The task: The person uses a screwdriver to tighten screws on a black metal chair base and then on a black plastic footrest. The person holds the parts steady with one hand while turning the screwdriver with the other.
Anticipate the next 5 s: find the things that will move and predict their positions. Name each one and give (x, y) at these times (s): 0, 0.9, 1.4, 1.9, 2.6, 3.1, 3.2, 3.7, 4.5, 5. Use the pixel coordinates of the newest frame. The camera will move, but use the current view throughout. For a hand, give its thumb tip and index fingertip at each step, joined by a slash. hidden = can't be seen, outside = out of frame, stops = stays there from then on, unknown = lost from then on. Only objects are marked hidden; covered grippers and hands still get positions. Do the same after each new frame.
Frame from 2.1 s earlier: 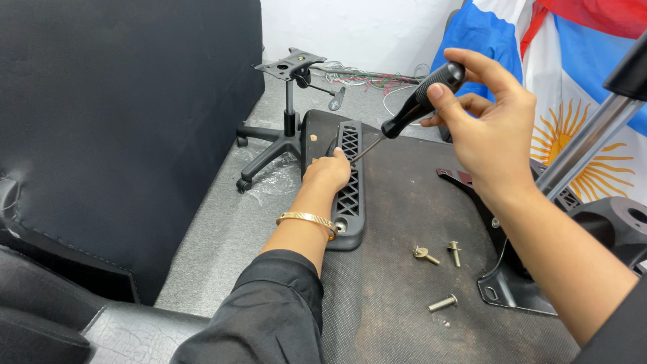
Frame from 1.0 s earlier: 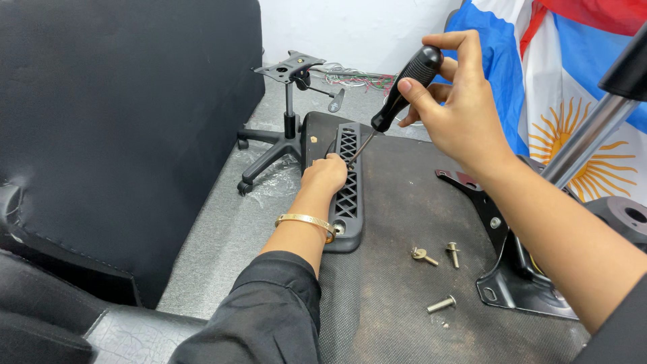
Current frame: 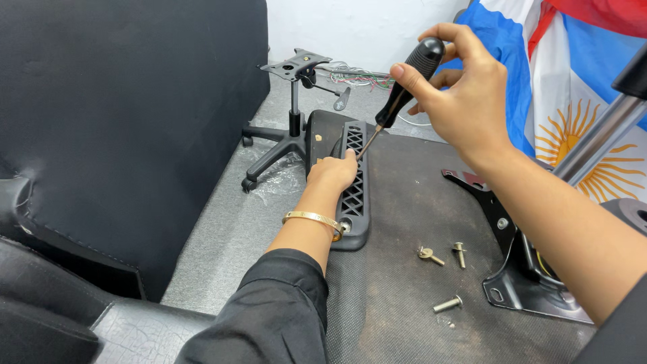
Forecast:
black-handled screwdriver: (400, 93) (400, 98) (395, 96) (415, 112) (418, 106) (415, 102) (415, 100) (403, 107) (416, 93) (401, 93)
right hand: (394, 71)/(420, 38) (402, 80)/(408, 41) (403, 82)/(404, 42) (436, 98)/(441, 62) (439, 85)/(453, 49) (427, 77)/(442, 38) (423, 80)/(441, 42) (404, 93)/(435, 74) (428, 79)/(462, 50) (412, 81)/(429, 38)

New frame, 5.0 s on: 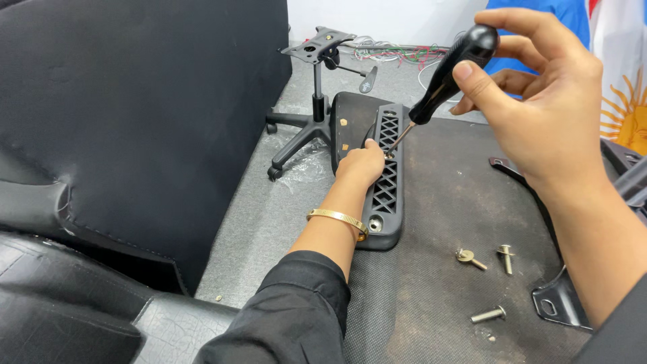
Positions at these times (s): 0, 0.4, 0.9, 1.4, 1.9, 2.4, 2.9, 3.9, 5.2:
black-handled screwdriver: (443, 86) (458, 114) (449, 84) (454, 85) (445, 76) (438, 71) (435, 71) (429, 79) (450, 99)
right hand: (458, 72)/(480, 19) (481, 97)/(521, 66) (464, 53)/(495, 23) (473, 50)/(504, 10) (453, 45)/(484, 6) (442, 39)/outside (437, 38)/(468, 2) (438, 62)/(449, 18) (471, 73)/(490, 30)

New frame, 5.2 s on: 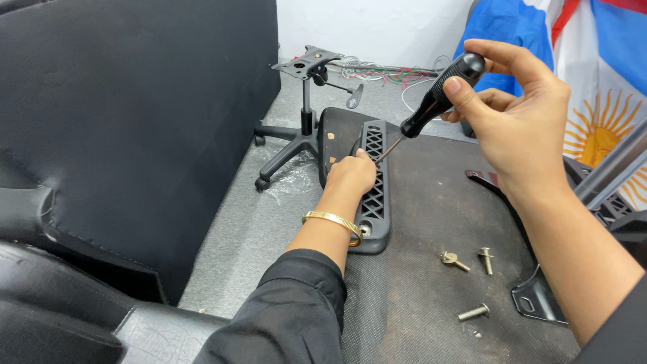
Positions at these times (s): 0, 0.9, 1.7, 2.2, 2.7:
left hand: (359, 148)/(355, 169) (399, 193)/(342, 176) stops
right hand: (449, 82)/(466, 44) (448, 91)/(458, 49) (447, 97)/(461, 63) (465, 96)/(481, 60) (471, 92)/(484, 46)

